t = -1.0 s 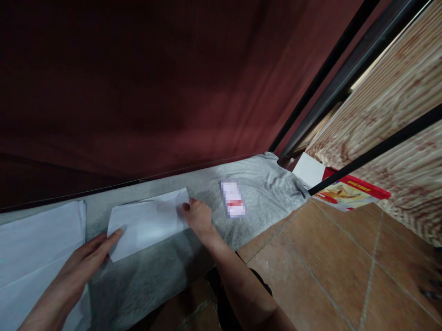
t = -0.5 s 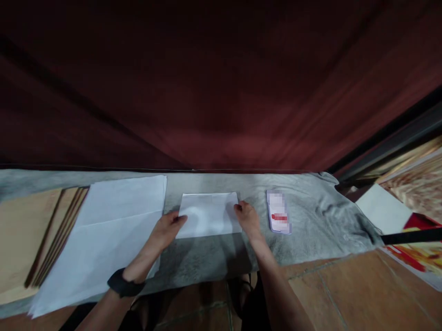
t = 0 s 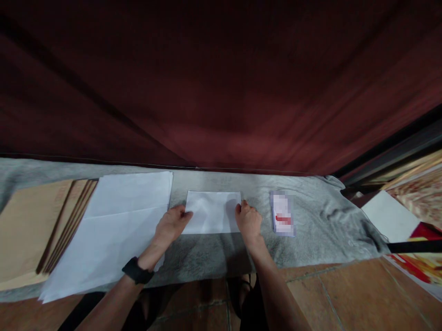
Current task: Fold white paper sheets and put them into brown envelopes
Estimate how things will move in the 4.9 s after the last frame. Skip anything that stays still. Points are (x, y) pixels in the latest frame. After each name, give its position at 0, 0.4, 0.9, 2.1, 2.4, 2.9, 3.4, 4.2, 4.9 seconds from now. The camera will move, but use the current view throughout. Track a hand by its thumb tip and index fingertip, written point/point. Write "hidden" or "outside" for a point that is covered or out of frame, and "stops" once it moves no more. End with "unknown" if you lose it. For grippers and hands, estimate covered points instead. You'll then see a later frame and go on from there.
right hand: (241, 206)/(243, 207) (241, 206)/(243, 203) (205, 217)/(208, 202) (234, 210)/(238, 197) (213, 206)/(214, 194) (228, 205)/(230, 193) (233, 204)/(233, 197) (243, 204)/(238, 203) (206, 215)/(205, 202)

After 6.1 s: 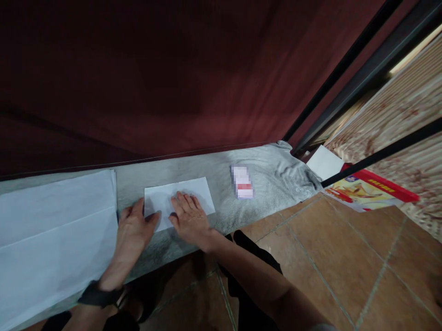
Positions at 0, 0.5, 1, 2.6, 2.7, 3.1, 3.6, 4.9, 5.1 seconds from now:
right hand: (170, 217)/(174, 198) (177, 215)/(182, 196) (189, 205)/(197, 188) (172, 209)/(175, 195) (168, 210)/(171, 196) (174, 216)/(172, 197) (189, 203)/(193, 188) (180, 202)/(184, 186) (185, 200)/(190, 185)

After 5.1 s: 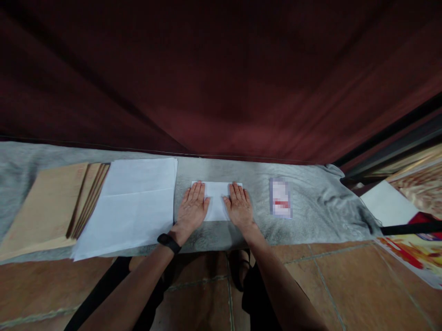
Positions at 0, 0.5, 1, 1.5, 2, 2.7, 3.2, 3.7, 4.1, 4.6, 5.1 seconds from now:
left hand: (207, 199)/(202, 185) (202, 199)/(196, 185) (216, 213)/(217, 197) (208, 210)/(205, 194) (224, 226)/(227, 211) (227, 242)/(227, 219) (226, 248)/(225, 226) (219, 220)/(221, 206) (219, 200)/(222, 188) (220, 196)/(221, 185) (227, 219)/(226, 201)
right hand: (225, 198)/(231, 186) (239, 197)/(245, 186) (218, 210)/(220, 195) (232, 204)/(236, 190) (226, 206)/(223, 194) (219, 205)/(214, 196) (217, 194)/(215, 184) (223, 207)/(218, 199) (225, 214)/(219, 205) (219, 228)/(213, 226) (230, 205)/(223, 195)

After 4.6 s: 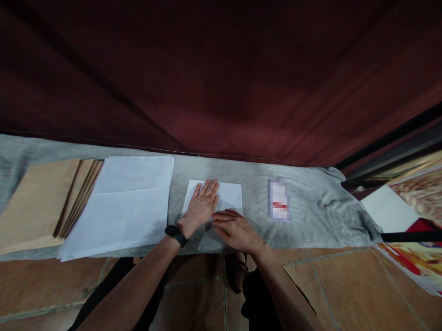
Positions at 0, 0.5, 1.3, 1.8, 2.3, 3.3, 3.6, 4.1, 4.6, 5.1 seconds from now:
folded white paper sheet: (213, 201) (213, 200) (214, 202) (214, 202) (238, 164) (207, 201) (207, 202) (206, 204) (206, 201) (203, 201)
left hand: (217, 197)/(219, 185) (223, 220)/(223, 202) (211, 220)/(208, 201) (197, 199)/(194, 189) (192, 188)/(182, 178) (220, 225)/(220, 204) (215, 218)/(214, 198) (203, 202)/(202, 186) (219, 234)/(225, 220) (220, 251)/(231, 231)
right hand: (215, 230)/(208, 228) (227, 206)/(221, 195) (243, 195)/(244, 188) (238, 201)/(241, 198) (255, 179)/(252, 179) (219, 203)/(216, 193) (220, 196)/(218, 185) (219, 192)/(218, 181) (206, 193)/(206, 183) (215, 186)/(221, 175)

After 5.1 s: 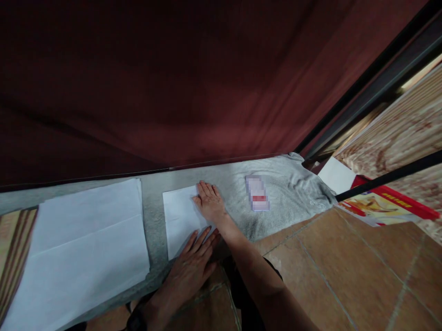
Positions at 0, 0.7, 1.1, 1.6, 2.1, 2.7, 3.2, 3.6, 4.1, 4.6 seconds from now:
left hand: (214, 261)/(220, 238) (186, 226)/(178, 208) (195, 214)/(194, 198) (191, 213)/(181, 199) (192, 225)/(188, 207) (208, 238)/(201, 216) (212, 248)/(216, 229) (217, 261)/(219, 236) (219, 269)/(223, 241) (192, 221)/(191, 203)
right hand: (194, 198)/(198, 185) (197, 214)/(197, 197) (200, 219)/(197, 204) (208, 217)/(205, 203) (202, 225)/(196, 209) (198, 218)/(191, 208) (196, 207)/(195, 194) (187, 209)/(187, 195) (190, 202)/(193, 188) (193, 214)/(194, 198)

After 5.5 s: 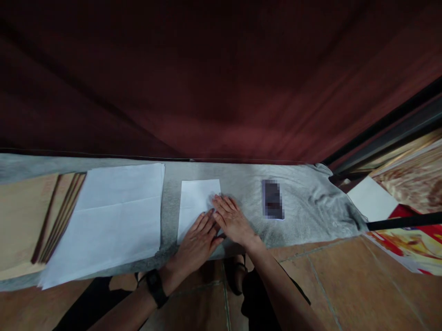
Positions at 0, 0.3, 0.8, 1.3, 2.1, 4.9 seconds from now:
left hand: (222, 240)/(222, 221) (220, 247)/(224, 225) (198, 221)/(193, 203) (208, 237)/(208, 213) (211, 236)/(211, 216) unknown
right hand: (214, 215)/(211, 202) (217, 211)/(216, 197) (224, 200)/(223, 196) (225, 208)/(220, 197) (230, 224)/(212, 212) (193, 208)/(191, 196)

